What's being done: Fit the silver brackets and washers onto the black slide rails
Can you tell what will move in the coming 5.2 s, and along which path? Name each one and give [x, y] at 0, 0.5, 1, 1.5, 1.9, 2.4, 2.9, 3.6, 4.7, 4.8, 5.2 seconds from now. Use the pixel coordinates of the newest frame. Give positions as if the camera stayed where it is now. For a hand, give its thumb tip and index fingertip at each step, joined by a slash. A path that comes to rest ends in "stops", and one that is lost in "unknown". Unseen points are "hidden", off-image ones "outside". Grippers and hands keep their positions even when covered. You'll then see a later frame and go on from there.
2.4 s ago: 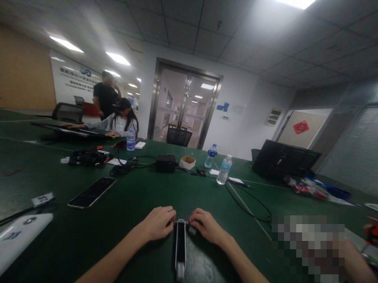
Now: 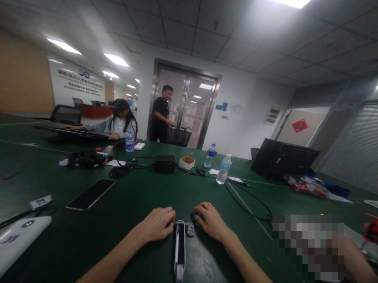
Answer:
right hand: [196, 215]/[193, 211] [195, 217]/[193, 218] [196, 218]/[196, 219] [198, 220]/[196, 219] [198, 218]/[197, 220] [200, 217]/[198, 218] [201, 213]/[197, 215] [205, 212]/[203, 214] [209, 215]/[207, 216] stops

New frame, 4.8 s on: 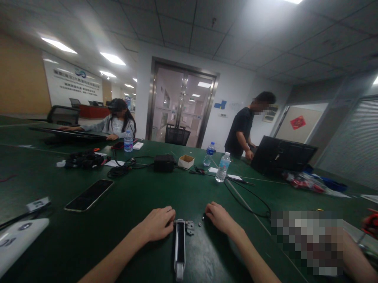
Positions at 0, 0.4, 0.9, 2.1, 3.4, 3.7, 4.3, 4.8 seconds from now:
left hand: [172, 224]/[172, 225] [172, 223]/[171, 225] [173, 222]/[172, 222] [177, 217]/[178, 215] [169, 222]/[174, 223] [169, 221]/[172, 221] [170, 222]/[172, 225] [172, 221]/[171, 222]
right hand: [209, 214]/[206, 215] [208, 213]/[205, 214] [198, 210]/[196, 210] [190, 215]/[190, 217] [191, 223]/[188, 226] [191, 222]/[188, 223] stops

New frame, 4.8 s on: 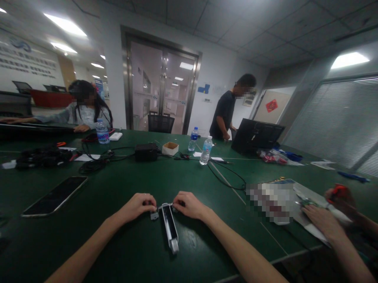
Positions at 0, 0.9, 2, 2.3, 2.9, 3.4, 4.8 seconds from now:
right hand: [175, 206]/[174, 207] [176, 205]/[175, 207] [176, 207]/[176, 208] [175, 206]/[175, 207] [173, 207]/[174, 207] [173, 206]/[174, 207] [182, 206]/[185, 205]

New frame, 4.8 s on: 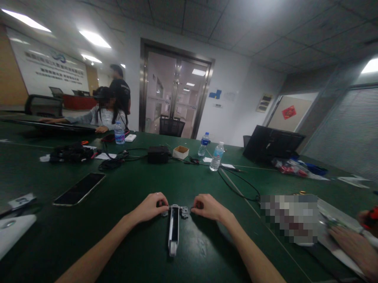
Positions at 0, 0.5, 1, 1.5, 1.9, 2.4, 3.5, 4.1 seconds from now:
right hand: [193, 210]/[195, 210] [193, 210]/[195, 210] [194, 210]/[194, 211] [191, 212]/[190, 212] [190, 212]/[190, 211] [188, 213]/[187, 212] [186, 208]/[184, 210] [186, 210]/[184, 209]

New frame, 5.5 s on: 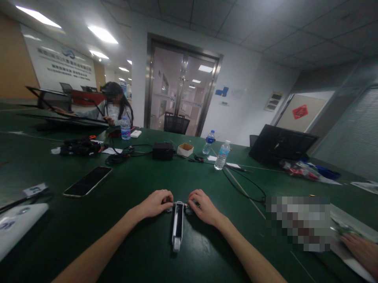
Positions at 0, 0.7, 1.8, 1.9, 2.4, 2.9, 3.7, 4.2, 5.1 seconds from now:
left hand: [172, 205]/[172, 204] [173, 204]/[172, 204] [172, 205]/[172, 203] [172, 204]/[172, 203] [172, 200]/[172, 199] [180, 206]/[181, 205] [170, 203]/[167, 202] [165, 194]/[171, 189] [163, 199]/[163, 200]
right hand: [189, 202]/[188, 205] [190, 200]/[188, 205] [201, 207]/[199, 207] [200, 207]/[199, 208] [197, 205]/[197, 206] [181, 205]/[181, 207] [187, 205]/[187, 205] stops

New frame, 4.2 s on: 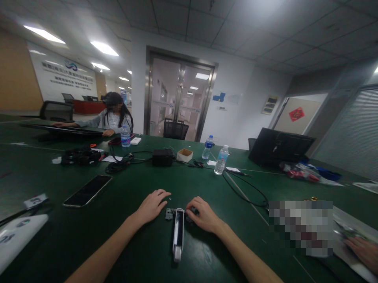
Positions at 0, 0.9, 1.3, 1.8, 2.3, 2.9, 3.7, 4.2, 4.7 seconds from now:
left hand: [166, 202]/[171, 196] [163, 207]/[163, 208] [171, 208]/[171, 209] [172, 212]/[172, 212] [172, 211]/[172, 212] [173, 209]/[173, 211] stops

